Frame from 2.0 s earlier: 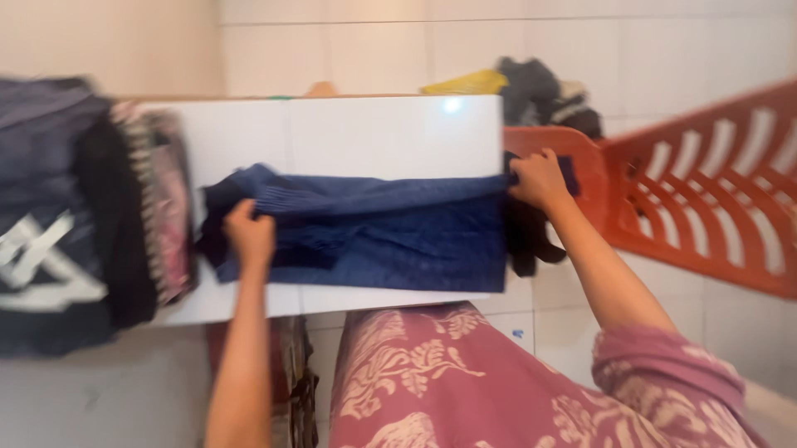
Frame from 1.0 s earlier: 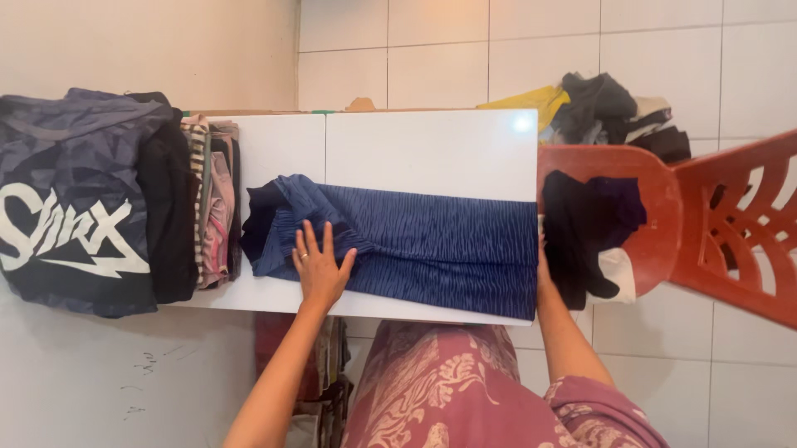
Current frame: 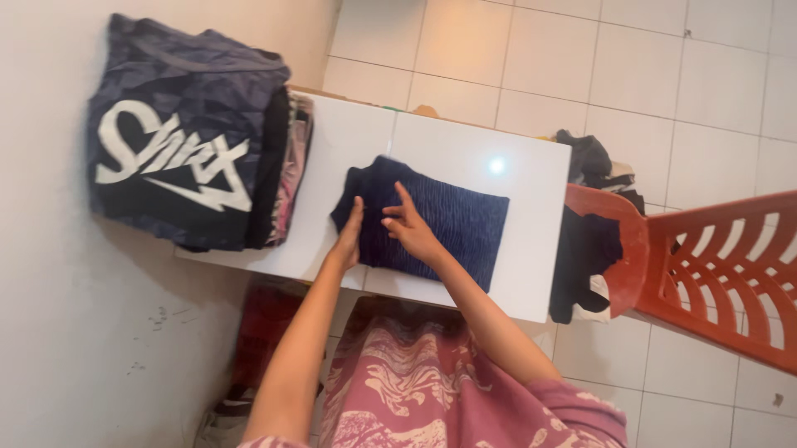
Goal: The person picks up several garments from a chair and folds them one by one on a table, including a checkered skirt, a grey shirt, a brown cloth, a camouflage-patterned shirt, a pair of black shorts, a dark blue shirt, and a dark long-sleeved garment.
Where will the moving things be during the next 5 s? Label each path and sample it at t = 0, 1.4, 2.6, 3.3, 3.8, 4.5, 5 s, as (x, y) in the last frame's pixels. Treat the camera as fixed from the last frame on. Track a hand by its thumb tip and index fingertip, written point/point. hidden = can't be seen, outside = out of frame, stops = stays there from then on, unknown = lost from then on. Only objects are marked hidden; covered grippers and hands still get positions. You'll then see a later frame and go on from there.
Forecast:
dark blue striped shirt: (432, 225) (377, 195) (206, 151) (139, 152) stops
black garment: (574, 265) (574, 265) (574, 265) (574, 265) (574, 265) (558, 245) (613, 245)
left hand: (363, 204)/(375, 209) (309, 178)/(312, 170) (160, 133)/(115, 100) (374, 199)/(368, 173) (487, 296)/(488, 258) (520, 330)/(493, 258) (509, 325)/(487, 258)
right hand: (391, 221)/(402, 188) (404, 179)/(406, 166) (238, 75)/(252, 71) (455, 245)/(463, 229) (546, 296)/(559, 292) (552, 274)/(585, 256) (641, 262)/(627, 256)

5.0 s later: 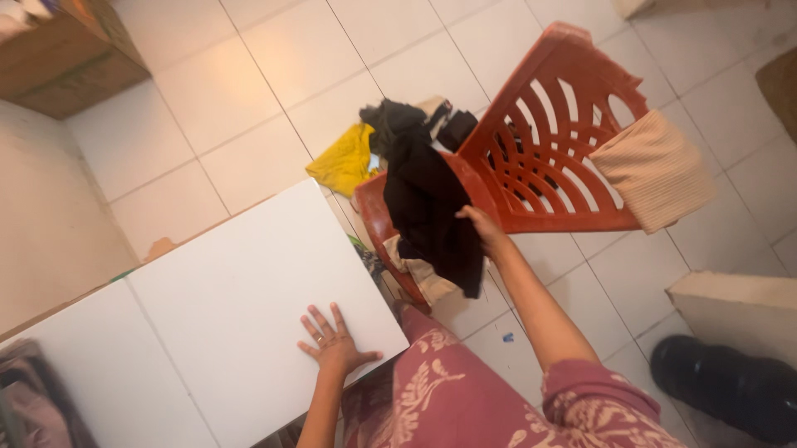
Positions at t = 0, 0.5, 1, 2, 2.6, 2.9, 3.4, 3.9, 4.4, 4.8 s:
black garment: (432, 212) (292, 352) outside (200, 344) (212, 335) (201, 352) (224, 336) (223, 339) (230, 333) (262, 323)
left hand: (382, 357)/(330, 306) (236, 314)/(260, 291) (114, 408)/(138, 377) (102, 346)/(68, 332) (128, 375)/(107, 382) (152, 372)/(87, 371) (187, 345)/(171, 344) (193, 361)/(173, 349) (132, 394)/(84, 411) (182, 358)/(174, 359)
right hand: (459, 215)/(449, 213) (353, 328)/(335, 319) (148, 407)/(168, 349) (305, 283)/(316, 261) (297, 324)/(307, 301) (298, 281)/(306, 243) (345, 191)/(346, 189) (384, 240)/(385, 245) (378, 235)/(381, 227) (370, 246)/(379, 232)

